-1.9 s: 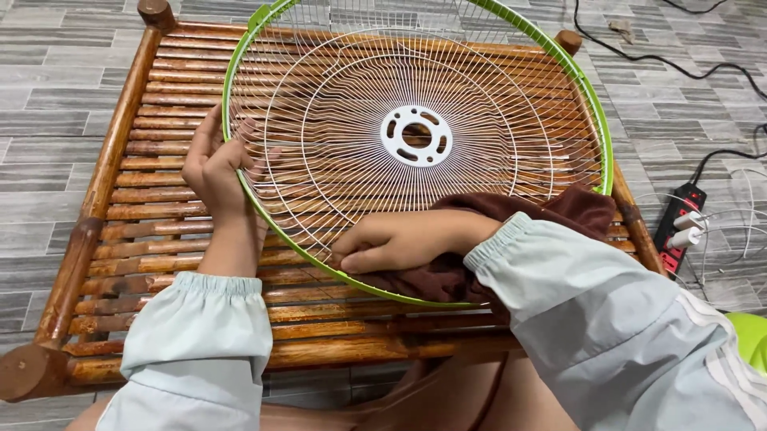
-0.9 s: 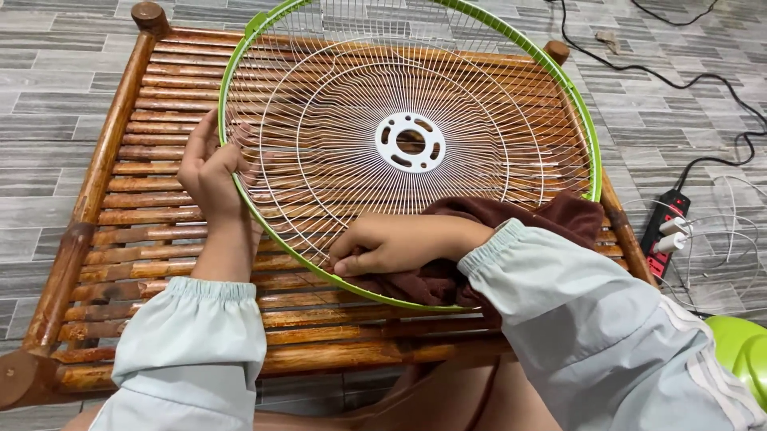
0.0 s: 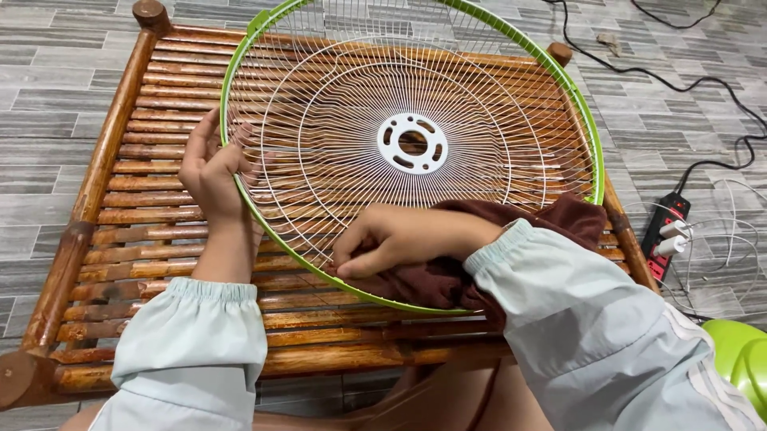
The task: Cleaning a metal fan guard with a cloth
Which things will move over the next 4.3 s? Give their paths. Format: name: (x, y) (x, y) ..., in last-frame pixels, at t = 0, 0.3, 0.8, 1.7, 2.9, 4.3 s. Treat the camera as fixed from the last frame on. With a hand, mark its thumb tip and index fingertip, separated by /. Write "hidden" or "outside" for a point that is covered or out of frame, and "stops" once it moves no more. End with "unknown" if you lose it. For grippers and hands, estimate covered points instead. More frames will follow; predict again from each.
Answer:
dark brown cloth: (461, 266) (475, 225) (490, 211) (479, 225) (481, 215) (477, 225)
right hand: (344, 277)/(348, 285) (345, 280)/(349, 270) (378, 194)/(379, 190) (338, 275)/(334, 275) (354, 246)/(355, 238) (340, 270)/(337, 276)

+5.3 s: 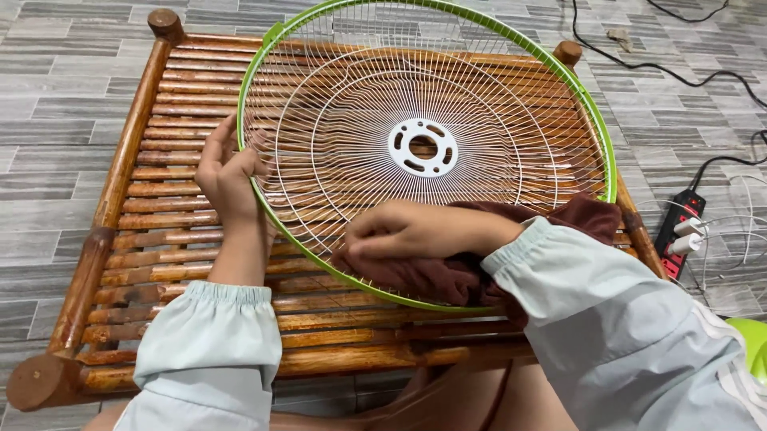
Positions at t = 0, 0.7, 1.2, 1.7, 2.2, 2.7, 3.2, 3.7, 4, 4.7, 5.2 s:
round white wire fan guard with green rim: (423, 147) (427, 159) (424, 163) (420, 161) (422, 159) (421, 160) (425, 162) (422, 165) (421, 160) stops
dark brown cloth: (470, 263) (473, 274) (485, 228) (487, 222) (483, 228) (478, 228) (478, 232) (479, 240) (481, 241) (487, 238) (490, 236)
left hand: (261, 171)/(235, 115) (259, 168)/(243, 107) (255, 167)/(237, 115) (250, 168)/(231, 110) (251, 165)/(233, 112) (252, 161)/(234, 110) (251, 160)/(234, 112) (253, 161)/(224, 114) (251, 162)/(219, 137) (251, 161)/(217, 145) (253, 163)/(222, 150)
right hand: (359, 253)/(359, 268) (401, 202)/(402, 191) (378, 251)/(367, 236) (384, 229)/(376, 221) (372, 260)/(366, 249) (355, 278)/(357, 274) (348, 295)/(348, 303) (333, 275)/(328, 282) (332, 282)/(333, 286) (332, 282)/(330, 283) (375, 231)/(376, 234)

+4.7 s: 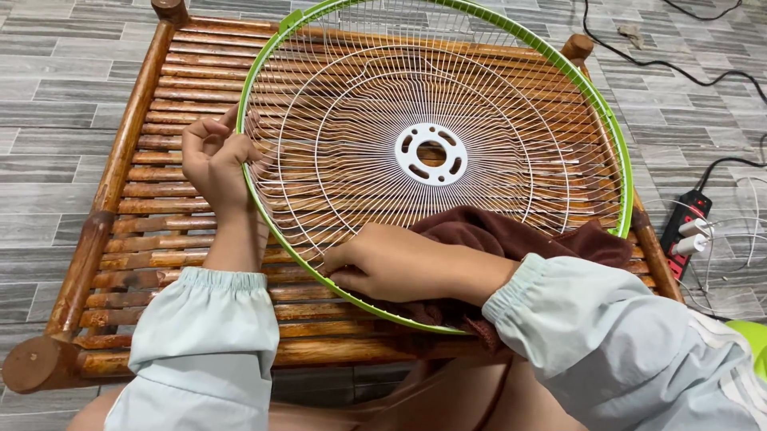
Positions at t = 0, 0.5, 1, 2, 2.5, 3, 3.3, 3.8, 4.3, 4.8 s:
right hand: (335, 280)/(333, 280) (380, 228)/(381, 231) (368, 236)/(368, 238) (344, 270)/(343, 280) (332, 277)/(332, 277) (331, 271)/(327, 275) (323, 268)/(318, 271) stops

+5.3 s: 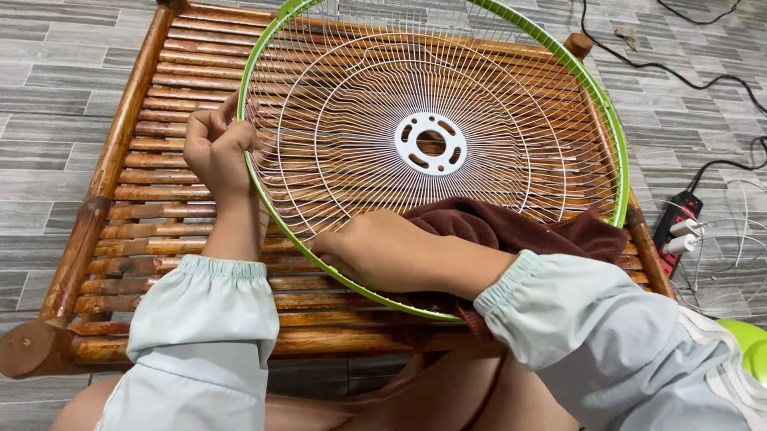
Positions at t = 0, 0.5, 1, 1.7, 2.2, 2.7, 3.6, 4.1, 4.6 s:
dark brown cloth: (489, 232) (488, 228) (492, 228) (499, 221) (494, 219) (497, 214) (496, 207) (491, 207) (465, 207)
left hand: (259, 143)/(221, 136) (257, 141)/(220, 133) (256, 146)/(218, 136) (252, 143)/(218, 137) (253, 141)/(219, 138) (251, 145)/(220, 145) (256, 143)/(234, 149) (266, 122)/(256, 132) (289, 191)/(241, 109)
right hand: (331, 258)/(328, 254) (322, 244)/(324, 259) (355, 227)/(349, 226) (356, 233)/(355, 215) (369, 236)/(378, 232) (372, 232)/(383, 228) (369, 227)/(382, 220) (363, 221)/(375, 215) (345, 238)/(342, 219)

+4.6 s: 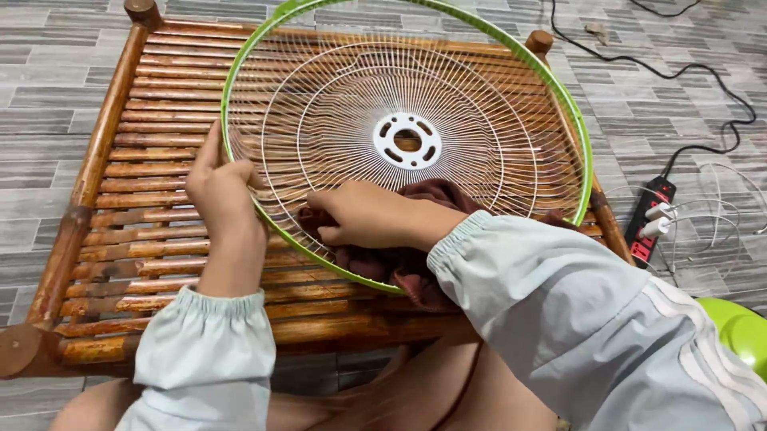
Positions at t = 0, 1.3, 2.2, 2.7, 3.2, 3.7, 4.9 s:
left hand: (265, 192)/(215, 115) (159, 189)/(156, 186) (258, 168)/(220, 107) (256, 167)/(223, 104) (260, 166)/(236, 117) (249, 148)/(230, 123) (258, 162)/(233, 120)
right hand: (323, 235)/(321, 218) (325, 232)/(324, 220) (312, 237)/(302, 224) (298, 245)/(298, 251) (302, 240)/(287, 250) (295, 244)/(295, 255) (306, 246)/(307, 248)

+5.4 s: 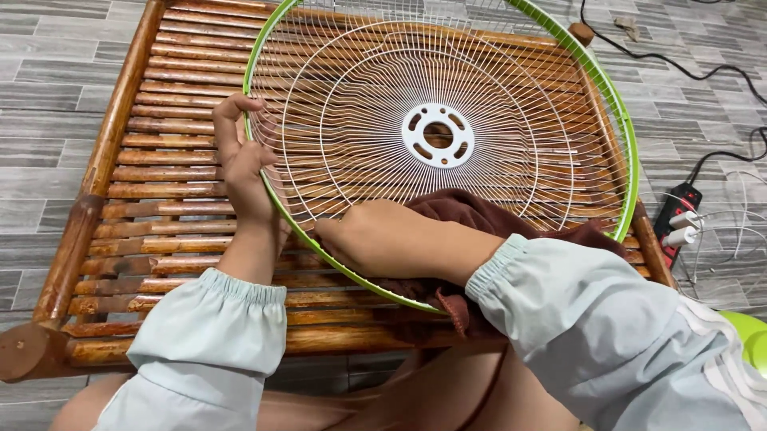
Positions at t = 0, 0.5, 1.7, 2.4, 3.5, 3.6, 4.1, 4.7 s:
dark brown cloth: (473, 218) (473, 220) (470, 219) (476, 218) (480, 215) (481, 203) (482, 208) (491, 201)
left hand: (277, 148)/(257, 104) (282, 153)/(261, 107) (287, 149)/(266, 103) (288, 150)/(266, 110) (287, 156)/(263, 113) (285, 154)/(261, 110) (288, 149)/(266, 112) (280, 168)/(266, 117)
right hand: (327, 245)/(327, 241) (330, 238)/(320, 247) (331, 236)/(331, 231) (343, 227)/(344, 221) (346, 215)/(350, 214) (364, 193)/(368, 192) (349, 208)/(350, 204) (374, 185)/(376, 181)

